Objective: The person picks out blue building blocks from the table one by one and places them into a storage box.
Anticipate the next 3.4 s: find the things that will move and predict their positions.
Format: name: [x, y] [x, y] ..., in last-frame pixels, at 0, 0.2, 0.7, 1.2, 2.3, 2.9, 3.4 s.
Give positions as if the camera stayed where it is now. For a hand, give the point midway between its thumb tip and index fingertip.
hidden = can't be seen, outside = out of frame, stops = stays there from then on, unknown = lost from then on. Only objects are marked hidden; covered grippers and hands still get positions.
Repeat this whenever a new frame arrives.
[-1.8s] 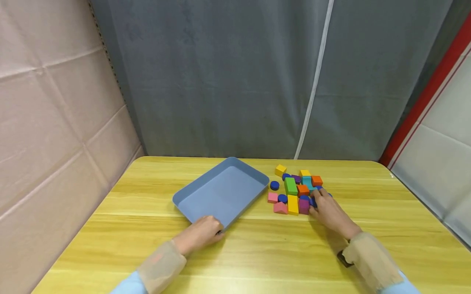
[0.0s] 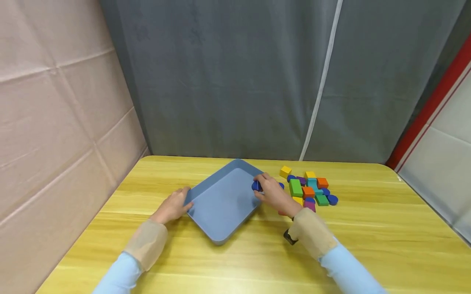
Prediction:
round blue block: [256, 186] [251, 187] [242, 191] [236, 197] [234, 203] stops
right hand: [253, 187] [248, 188] [238, 192] [232, 199] [231, 205] [239, 200] [259, 195]

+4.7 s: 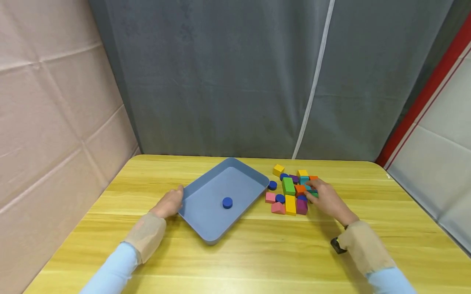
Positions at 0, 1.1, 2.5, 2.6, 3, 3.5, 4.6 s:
right hand: [307, 190] [313, 192] [320, 196] [320, 197] [320, 198] [321, 202] [324, 203]

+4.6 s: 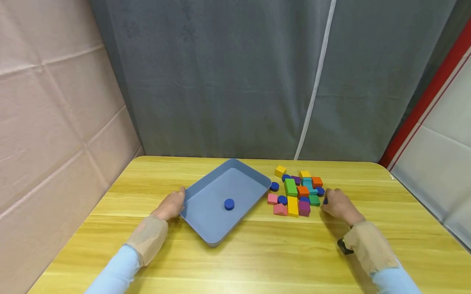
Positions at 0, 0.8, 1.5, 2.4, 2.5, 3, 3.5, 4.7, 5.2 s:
round blue block: [326, 200] [311, 184] [287, 178] [262, 179] [260, 180] [251, 184] [246, 190] [242, 198] [242, 197]
right hand: [326, 204] [309, 183] [285, 179] [260, 181] [258, 181] [249, 186] [243, 192] [240, 200] [239, 198]

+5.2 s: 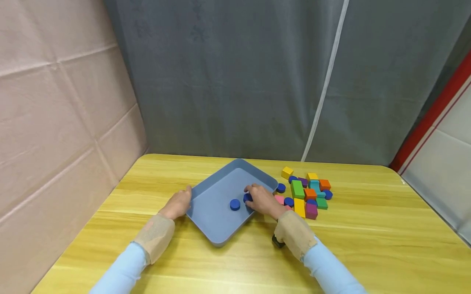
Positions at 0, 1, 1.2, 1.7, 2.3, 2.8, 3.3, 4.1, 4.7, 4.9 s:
right hand: [244, 199] [247, 193] [250, 190] [269, 187] [283, 192] [286, 196] [286, 199] [284, 205] [286, 210] [286, 210]

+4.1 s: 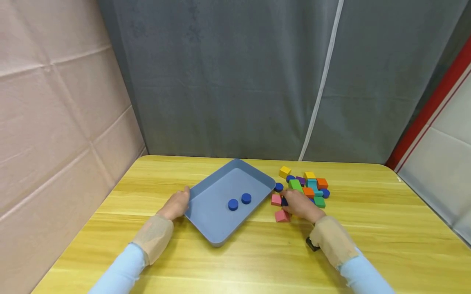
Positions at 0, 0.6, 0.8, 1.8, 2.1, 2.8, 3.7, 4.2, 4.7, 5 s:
round blue block: [285, 202] [284, 203] [285, 204] [287, 198] [284, 193] [275, 184] [259, 179] [253, 180] [253, 184] [253, 188]
right hand: [282, 204] [284, 209] [284, 209] [284, 202] [281, 196] [271, 186] [257, 182] [251, 181] [251, 186] [251, 189]

